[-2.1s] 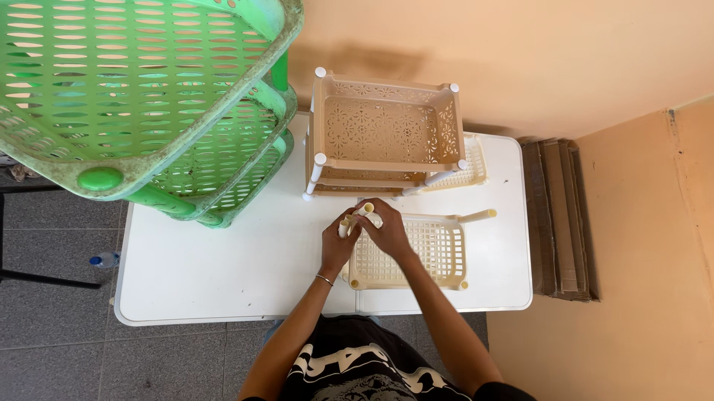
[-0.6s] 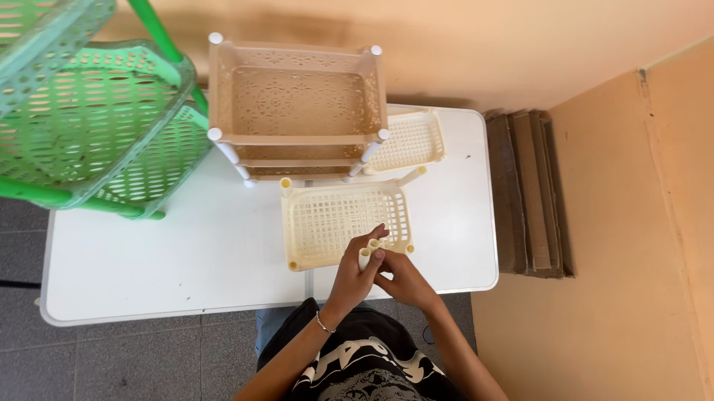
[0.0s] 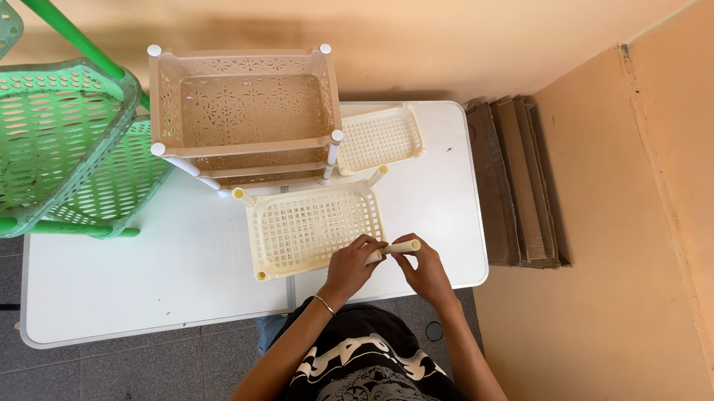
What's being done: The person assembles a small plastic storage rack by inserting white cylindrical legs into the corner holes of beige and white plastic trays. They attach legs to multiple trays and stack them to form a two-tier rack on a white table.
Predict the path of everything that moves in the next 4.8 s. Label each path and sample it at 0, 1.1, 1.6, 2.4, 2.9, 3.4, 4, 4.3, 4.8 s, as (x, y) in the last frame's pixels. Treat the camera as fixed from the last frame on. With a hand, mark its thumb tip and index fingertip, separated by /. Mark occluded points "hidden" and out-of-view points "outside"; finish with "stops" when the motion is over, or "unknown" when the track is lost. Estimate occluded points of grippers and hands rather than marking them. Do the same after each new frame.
cream cylindrical leg: (374, 256) (376, 257) (375, 256) (373, 253) (373, 253) (373, 250) (369, 245) (327, 266) (278, 254)
left hand: (386, 261)/(386, 247) (388, 258)/(385, 246) (388, 259)/(389, 245) (388, 260)/(389, 243) (387, 260)/(389, 240) (387, 261)/(388, 242) (389, 259)/(385, 238) (342, 244)/(355, 235) (237, 259)/(241, 244)
right hand: (393, 255)/(395, 248) (390, 265)/(386, 242) (386, 256)/(394, 249) (385, 255)/(396, 244) (386, 251)/(396, 247) (394, 255)/(389, 242) (388, 265)/(418, 239) (343, 286)/(344, 271) (271, 268)/(268, 257)

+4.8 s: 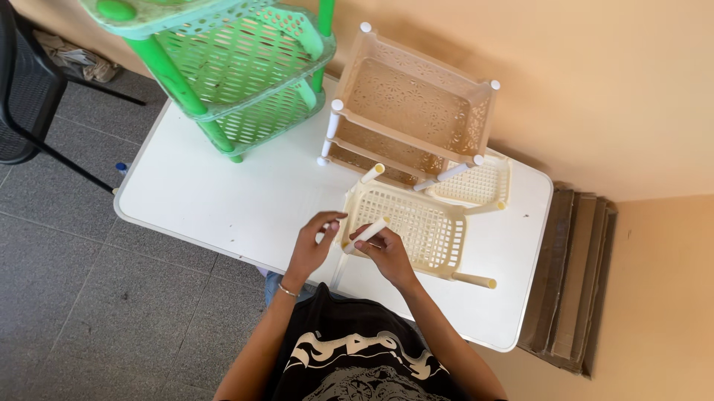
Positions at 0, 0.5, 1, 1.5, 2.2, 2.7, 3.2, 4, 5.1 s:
cream cylindrical leg: (367, 234) (357, 245) (347, 246) (355, 247) (353, 246) (353, 246) (354, 244) (353, 244) (372, 243)
left hand: (340, 221)/(345, 211) (348, 252)/(345, 239) (347, 251)/(343, 234) (348, 251)/(348, 236) (355, 253)/(350, 226) (358, 251)/(349, 225) (358, 249)/(349, 226) (357, 251)/(347, 225) (429, 264)/(434, 259)
right hand: (357, 243)/(357, 232) (344, 252)/(348, 238) (341, 258)/(340, 242) (349, 258)/(340, 243) (347, 257)/(349, 236) (358, 249)/(346, 238) (360, 254)/(345, 236) (352, 254)/(355, 234) (483, 204)/(472, 206)

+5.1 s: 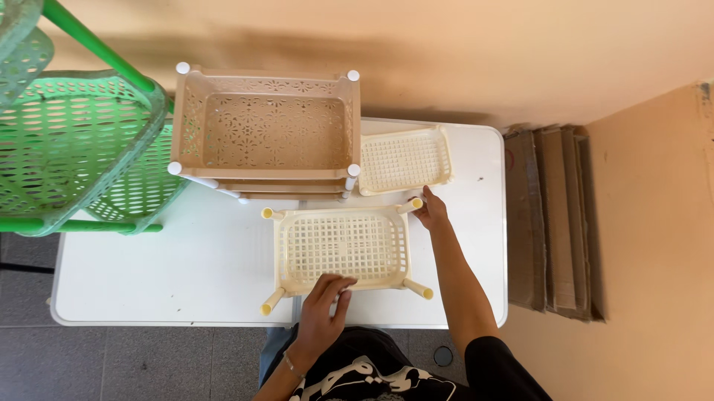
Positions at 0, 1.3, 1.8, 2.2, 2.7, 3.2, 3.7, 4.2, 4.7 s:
cream perforated plastic tray: (404, 159) (484, 172) (359, 258) (334, 253) stops
left hand: (347, 292)/(352, 284) (369, 241)/(370, 229) (270, 288)/(277, 263) (259, 287)/(266, 260) (262, 288)/(266, 258) (256, 292)/(243, 258) (417, 318)/(441, 297) (419, 312)/(445, 293) (419, 219)/(430, 198)
right hand: (426, 185)/(419, 189) (490, 203)/(497, 195) (409, 295)/(407, 286) (388, 292)/(384, 285) (382, 301)/(380, 291) (402, 307)/(393, 309) (406, 292)/(410, 272) (404, 286)/(407, 272) (431, 263)/(426, 248)

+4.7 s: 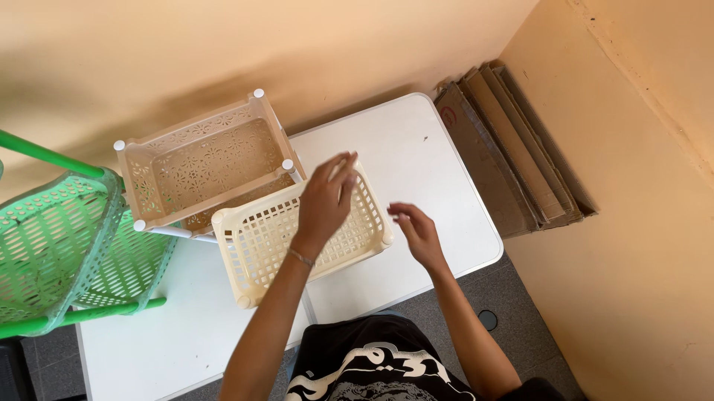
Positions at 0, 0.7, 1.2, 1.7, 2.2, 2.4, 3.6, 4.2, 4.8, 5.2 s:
cream plastic rack base with tray: (299, 245) (299, 245) (299, 245) (299, 245) (299, 245) (299, 245) (324, 233) (327, 231) (377, 222) (388, 180)
cream perforated plastic tray: (299, 234) (311, 231) (312, 232) (320, 230) (320, 221) (309, 225) (322, 220) (320, 218) (381, 201) (395, 131)
left hand: (355, 175)/(357, 155) (355, 170)/(356, 167) (256, 197)/(258, 185) (238, 213)/(245, 218) (241, 208)/(249, 215) (227, 231)/(237, 230) (275, 279)/(260, 263) (269, 275)/(257, 257) (326, 241)/(316, 219) (346, 171)/(337, 150)
right hand: (397, 216)/(388, 205) (359, 185)/(356, 168) (385, 168)/(378, 155) (371, 176)/(364, 161) (308, 264)/(296, 258) (294, 295)/(281, 283) (409, 179)/(392, 185) (388, 192)/(384, 202) (460, 185)/(443, 195) (470, 122)/(456, 136)

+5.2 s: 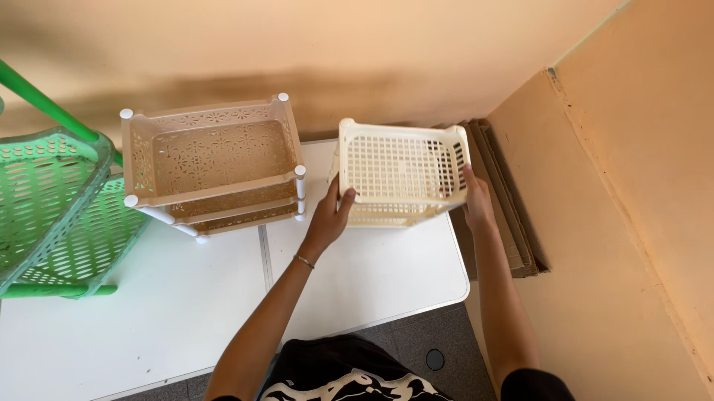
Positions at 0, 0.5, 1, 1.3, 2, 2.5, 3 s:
cream plastic rack base with tray: (385, 206) (378, 169) (377, 168) (367, 172) stops
cream perforated plastic tray: (403, 163) (390, 117) (391, 117) (382, 123) stops
left hand: (353, 190)/(346, 168) (342, 138)/(336, 125) (357, 137)/(329, 112) (335, 147)/(330, 116) (67, 86)/(35, 47) (66, 89)/(39, 53) (37, 100)/(8, 61)
right hand: (467, 169)/(451, 179) (451, 115)/(437, 124) (458, 112)/(446, 119) (449, 87)/(455, 83) (331, 38)/outside (347, 34)/outside (351, 43)/(352, 15)

